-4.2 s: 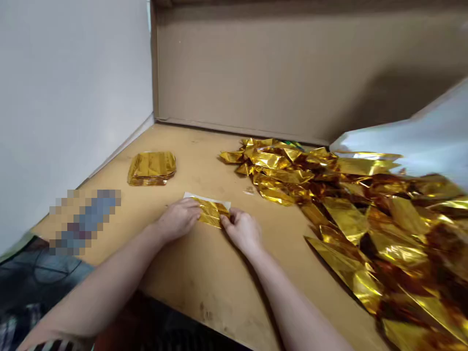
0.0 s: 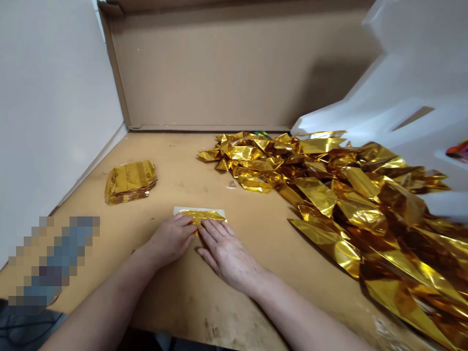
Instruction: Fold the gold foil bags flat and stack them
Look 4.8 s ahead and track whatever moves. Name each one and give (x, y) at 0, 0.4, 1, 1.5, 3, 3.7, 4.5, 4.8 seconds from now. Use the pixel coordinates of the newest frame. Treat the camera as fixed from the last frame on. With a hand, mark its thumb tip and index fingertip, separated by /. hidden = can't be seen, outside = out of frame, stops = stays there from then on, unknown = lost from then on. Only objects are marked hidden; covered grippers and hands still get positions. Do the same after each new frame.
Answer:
left hand: (192, 233)/(196, 235) (194, 232)/(196, 233) (194, 230)/(197, 229) (192, 227)/(195, 229) (173, 221)/(181, 226) (185, 226)/(188, 228) (186, 230)/(186, 234) (182, 224)/(179, 229)
right hand: (199, 246)/(197, 225) (196, 251)/(194, 224) (197, 251)/(193, 224) (198, 249)/(191, 222) (211, 233)/(202, 220) (211, 230)/(205, 221) (206, 236)/(202, 223) (216, 228)/(211, 227)

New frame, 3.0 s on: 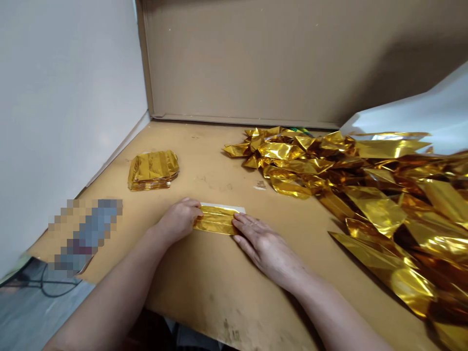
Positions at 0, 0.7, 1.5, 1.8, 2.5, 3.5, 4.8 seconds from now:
left hand: (194, 216)/(201, 223) (207, 224)/(209, 226) (208, 228)/(207, 232) (203, 221)/(199, 225) (200, 221)/(209, 207) (195, 221)/(204, 228) (219, 242)/(226, 229)
right hand: (234, 235)/(225, 220) (235, 232)/(228, 221) (229, 238)/(225, 223) (241, 231)/(235, 228) (238, 224)/(232, 207) (241, 237)/(225, 224) (219, 243)/(218, 230)

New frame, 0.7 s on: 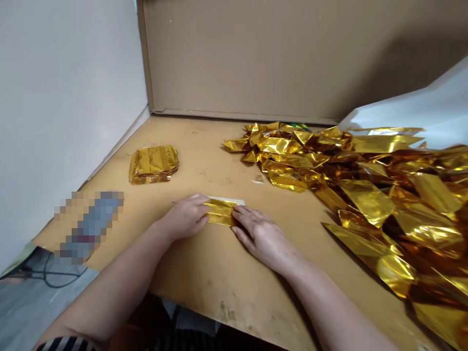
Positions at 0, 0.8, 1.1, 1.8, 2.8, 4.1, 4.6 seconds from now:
left hand: (206, 216)/(208, 218) (207, 220)/(206, 224) (202, 213)/(198, 217) (200, 213)/(209, 200) (195, 213)/(204, 220) (218, 233)/(225, 221) (218, 232)/(224, 221)
right hand: (234, 223)/(227, 213) (227, 228)/(224, 215) (239, 222)/(233, 220) (237, 216)/(231, 200) (239, 227)/(224, 216) (218, 233)/(217, 222) (219, 234)/(218, 222)

